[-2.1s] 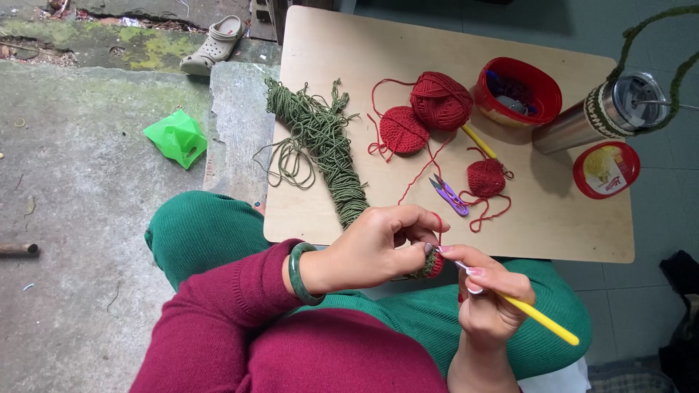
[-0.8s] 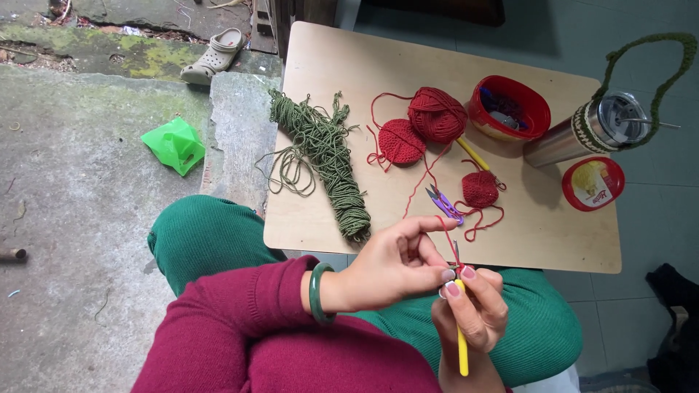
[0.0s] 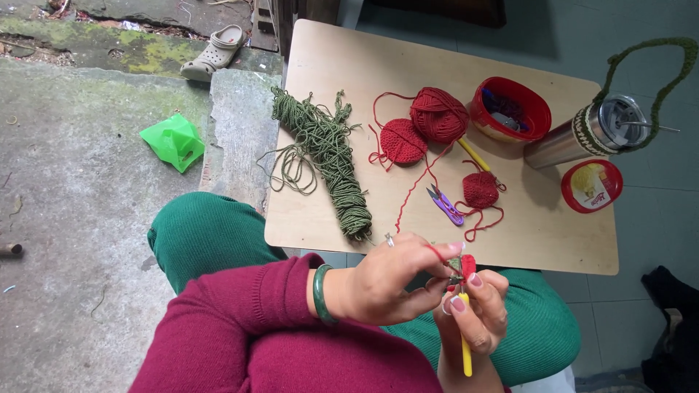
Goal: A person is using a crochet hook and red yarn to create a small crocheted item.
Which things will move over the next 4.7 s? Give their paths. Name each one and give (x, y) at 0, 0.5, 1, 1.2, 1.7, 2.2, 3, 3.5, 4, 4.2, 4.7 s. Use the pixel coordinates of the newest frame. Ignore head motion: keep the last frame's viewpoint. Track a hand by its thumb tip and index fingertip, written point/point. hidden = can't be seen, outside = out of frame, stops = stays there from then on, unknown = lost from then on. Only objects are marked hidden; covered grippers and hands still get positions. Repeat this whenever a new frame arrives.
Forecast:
yellow-handled crochet hook: (464, 322) (460, 321) (455, 319) (453, 318) (478, 327) (512, 278) (509, 261) (508, 285) (503, 288) (499, 292) (494, 296)
small red and green crocheted piece: (462, 270) (461, 273) (452, 271) (451, 269) (445, 262) (437, 253) (436, 260) (432, 252) (435, 251) stops
left hand: (449, 279)/(454, 251) (446, 281)/(454, 254) (439, 264)/(442, 226) (435, 264)/(438, 224) (432, 261)/(437, 228) (434, 244)/(435, 206) (432, 248)/(439, 201) (425, 238)/(439, 205) (432, 239)/(448, 214) (437, 242)/(449, 212) (428, 234)/(438, 208)
right hand: (451, 294)/(455, 307) (447, 298)/(450, 309) (437, 301)/(444, 307) (437, 303)/(442, 310) (460, 306)/(469, 307) (491, 266)/(491, 257) (491, 254)/(487, 248) (475, 263)/(479, 258) (472, 263)/(477, 259) (469, 264)/(471, 260) (468, 267)/(473, 262)

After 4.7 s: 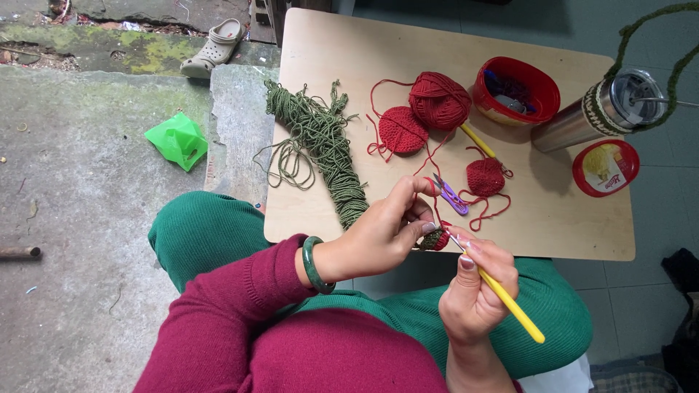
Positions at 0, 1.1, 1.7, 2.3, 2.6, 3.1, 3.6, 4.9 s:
yellow-handled crochet hook: (495, 286) (511, 267) (486, 294) (459, 303) (463, 303) (487, 302) (504, 272) (502, 290)
small red and green crocheted piece: (435, 238) (432, 243) (436, 237) (439, 239) (442, 264) (430, 240) (446, 247) (440, 259)
left hand: (426, 224)/(436, 196) (426, 229)/(437, 199) (430, 228)/(435, 199) (438, 233)/(418, 156) (438, 256)/(440, 179) (427, 229)/(430, 156) (441, 245)/(448, 181) (436, 252)/(437, 167)
right hand: (467, 257)/(472, 252) (479, 253)/(484, 250) (458, 262)/(462, 259) (451, 256)/(445, 263) (465, 271)/(450, 281) (471, 269)/(465, 275) (480, 263)/(491, 255) (482, 273)/(485, 276)

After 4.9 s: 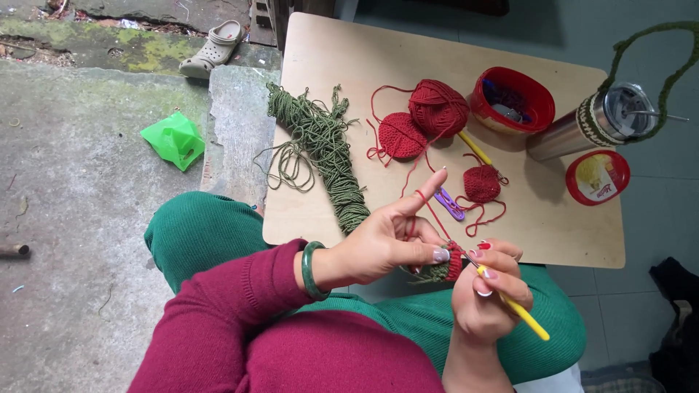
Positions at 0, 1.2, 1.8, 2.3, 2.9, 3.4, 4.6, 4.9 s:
yellow-handled crochet hook: (502, 296) (510, 308) (489, 283) (503, 312) (517, 270) (490, 313) (501, 265) (505, 282)
small red and green crocheted piece: (442, 264) (428, 272) (443, 264) (460, 282) (440, 269) (436, 248) (444, 262) (444, 264)
left hand: (439, 256)/(441, 174) (430, 267)/(450, 186) (442, 264)/(448, 185) (443, 276)/(470, 211) (426, 268)/(456, 199) (431, 249)/(450, 199) (431, 259)/(459, 226) (434, 264)/(439, 252)
right hand: (483, 279)/(486, 281) (488, 289)/(488, 297) (462, 275)/(464, 269) (474, 290)/(485, 301) (496, 273)/(491, 267) (470, 276)/(465, 282) (494, 267)/(497, 265) (479, 271)/(483, 271)

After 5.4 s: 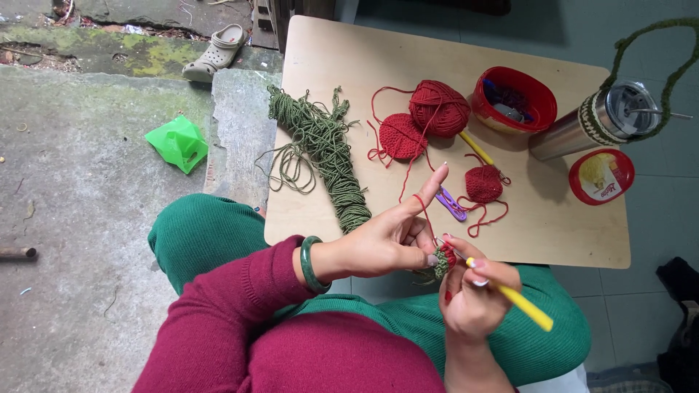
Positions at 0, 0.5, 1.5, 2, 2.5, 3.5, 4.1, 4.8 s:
yellow-handled crochet hook: (500, 287) (472, 299) (511, 293) (515, 291) (494, 262) (503, 216) (503, 189) (498, 231)
small red and green crocheted piece: (442, 261) (440, 259) (419, 282) (421, 260) (431, 250) (459, 222) (465, 221) (439, 210)
left hand: (437, 264)/(443, 171) (435, 254)/(452, 214) (411, 268)/(460, 229) (434, 274)/(466, 214) (444, 264)/(448, 245) (426, 206)/(431, 178) (407, 227)/(428, 224) (452, 239)/(447, 173)
right hand: (470, 272)/(478, 274) (458, 264)/(451, 267) (486, 291)/(490, 289) (490, 289)/(493, 286) (481, 264)/(476, 256) (504, 210)/(494, 202) (507, 188)/(490, 178) (472, 217)/(472, 207)

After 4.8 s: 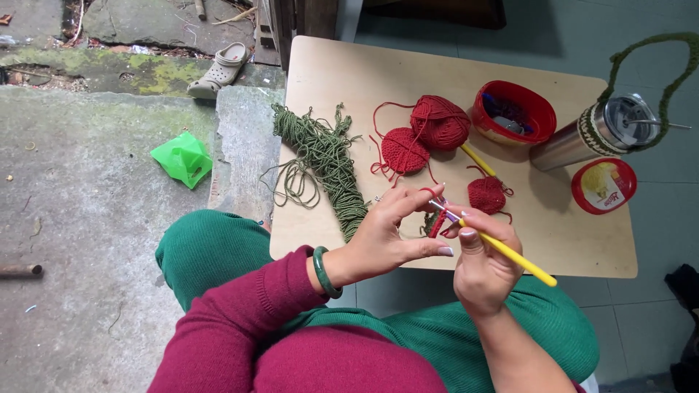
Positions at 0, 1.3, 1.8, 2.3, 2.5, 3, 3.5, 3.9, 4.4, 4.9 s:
yellow-handled crochet hook: (494, 242) (486, 247) (495, 252) (474, 269) (487, 264) (493, 263) (469, 273) (466, 275) (460, 280) (462, 281)
small red and green crocheted piece: (435, 223) (417, 229) (413, 221) (409, 212) (409, 212) (408, 215) (408, 220) (406, 214) (408, 226) (412, 224)
left hand: (449, 251)/(441, 185) (437, 235)/(444, 198) (435, 229)/(436, 211) (425, 222)/(429, 205) (424, 222)/(429, 207) (426, 223)/(430, 210) (429, 232)/(440, 200) (426, 222)/(432, 198) (427, 235)/(439, 186) (430, 235)/(440, 196)
right hand: (468, 229)/(467, 219) (459, 239)/(460, 227) (466, 238)/(469, 226) (450, 240)/(447, 241) (457, 243)/(460, 238) (458, 242)/(461, 236) (439, 247)/(446, 240) (442, 249)/(445, 242) (435, 253)/(443, 249) (442, 257)/(450, 253)

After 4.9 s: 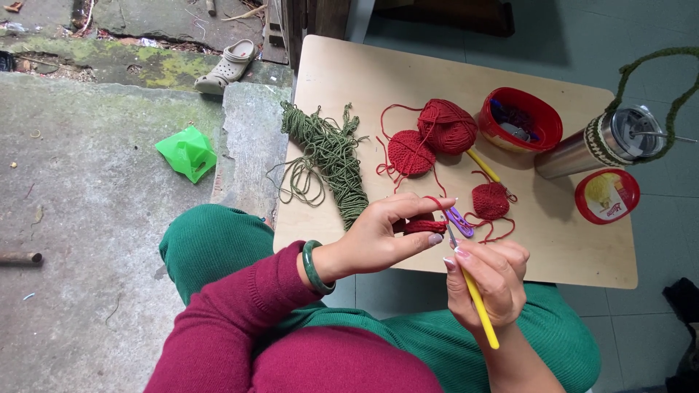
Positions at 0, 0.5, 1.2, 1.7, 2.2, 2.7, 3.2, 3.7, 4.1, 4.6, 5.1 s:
yellow-handled crochet hook: (471, 285) (475, 286) (478, 298) (463, 306) (477, 304) (490, 308) (503, 293) (490, 275) (499, 263) (492, 256) (488, 253)
small red and green crocheted piece: (422, 227) (424, 236) (443, 252) (433, 268) (432, 273) (416, 256) (421, 258) (429, 260) (434, 248) (430, 245) (426, 240)
left hand: (439, 238)/(451, 200) (438, 238)/(453, 208) (443, 261)/(456, 208) (436, 269)/(467, 221) (434, 274)/(469, 225) (424, 260)/(462, 233) (436, 266)/(462, 245) (439, 270)/(462, 214) (441, 261)/(460, 216) (438, 255)/(456, 212) (436, 253)/(454, 212)
right hand: (451, 261)/(459, 257) (452, 262)/(462, 260) (463, 271)/(474, 274) (451, 289)/(460, 288) (461, 287)/(461, 284) (469, 293)/(470, 287) (485, 287)/(480, 278) (473, 268)/(469, 261) (487, 259)/(485, 251) (483, 254)/(482, 247) (479, 249)/(476, 242)

